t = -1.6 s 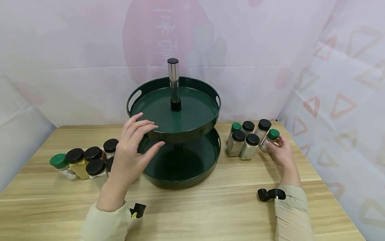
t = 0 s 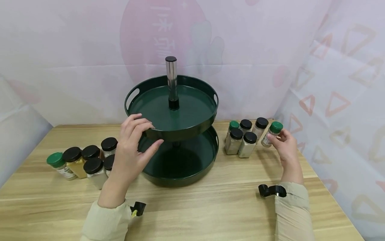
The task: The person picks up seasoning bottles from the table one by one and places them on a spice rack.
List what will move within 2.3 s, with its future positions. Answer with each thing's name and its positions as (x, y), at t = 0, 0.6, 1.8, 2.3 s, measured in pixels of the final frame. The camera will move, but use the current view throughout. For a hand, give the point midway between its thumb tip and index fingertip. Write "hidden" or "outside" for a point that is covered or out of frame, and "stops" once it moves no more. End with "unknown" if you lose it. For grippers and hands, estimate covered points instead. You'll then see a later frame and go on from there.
green-capped seasoning bottle: (272, 135) (274, 129) (253, 118) (245, 102)
right hand: (264, 130) (265, 126) (245, 116) (236, 99)

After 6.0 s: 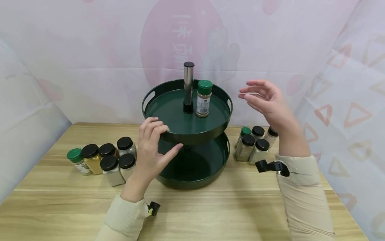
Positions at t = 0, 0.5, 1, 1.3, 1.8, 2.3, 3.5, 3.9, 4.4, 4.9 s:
square black-capped jar of pale powder: (259, 151) (259, 151) (259, 151) (259, 151) (259, 151) (259, 152) (260, 152) (261, 152) (265, 148) (269, 144)
right hand: (239, 90) (265, 112) (270, 132) (264, 140) (257, 146) (251, 151) (252, 151) (253, 149) (256, 144) (260, 140)

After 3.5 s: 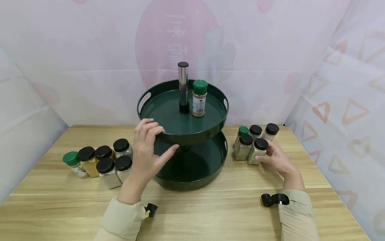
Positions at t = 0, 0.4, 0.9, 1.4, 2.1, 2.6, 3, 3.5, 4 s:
square black-capped jar of pale powder: (257, 151) (259, 151) (262, 147) (266, 143) (266, 137) (261, 129) (254, 112) (241, 89) (223, 92)
right hand: (250, 150) (251, 148) (254, 143) (258, 139) (258, 134) (254, 126) (248, 109) (234, 85) (216, 88)

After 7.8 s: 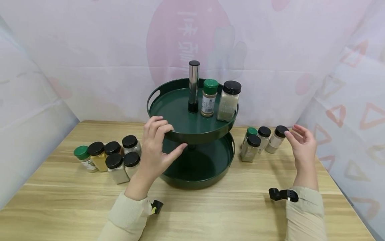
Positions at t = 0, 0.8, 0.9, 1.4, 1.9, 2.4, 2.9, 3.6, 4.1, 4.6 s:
round black-capped bottle with white label: (277, 139) (277, 139) (277, 139) (277, 140) (276, 141) (277, 143) (280, 141) (287, 134) (290, 130) (281, 125)
right hand: (283, 128) (271, 134) (270, 134) (267, 137) (267, 138) (268, 139) (270, 137) (278, 130) (281, 125) (272, 120)

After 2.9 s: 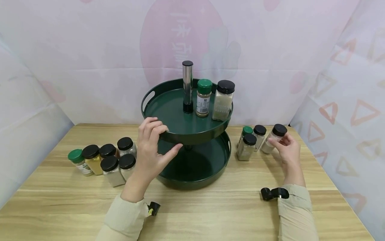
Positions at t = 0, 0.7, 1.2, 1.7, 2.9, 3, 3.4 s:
round black-capped bottle with white label: (274, 139) (281, 132) (283, 127) (274, 122) (253, 103) (250, 100) (223, 93)
right hand: (266, 135) (273, 128) (276, 123) (267, 119) (245, 99) (242, 97) (215, 91)

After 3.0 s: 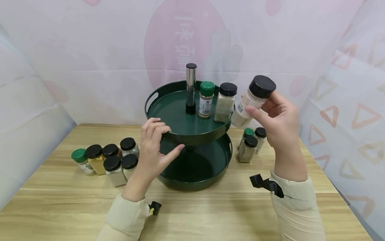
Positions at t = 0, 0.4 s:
round black-capped bottle with white label: (252, 102) (226, 95)
right hand: (244, 99) (218, 93)

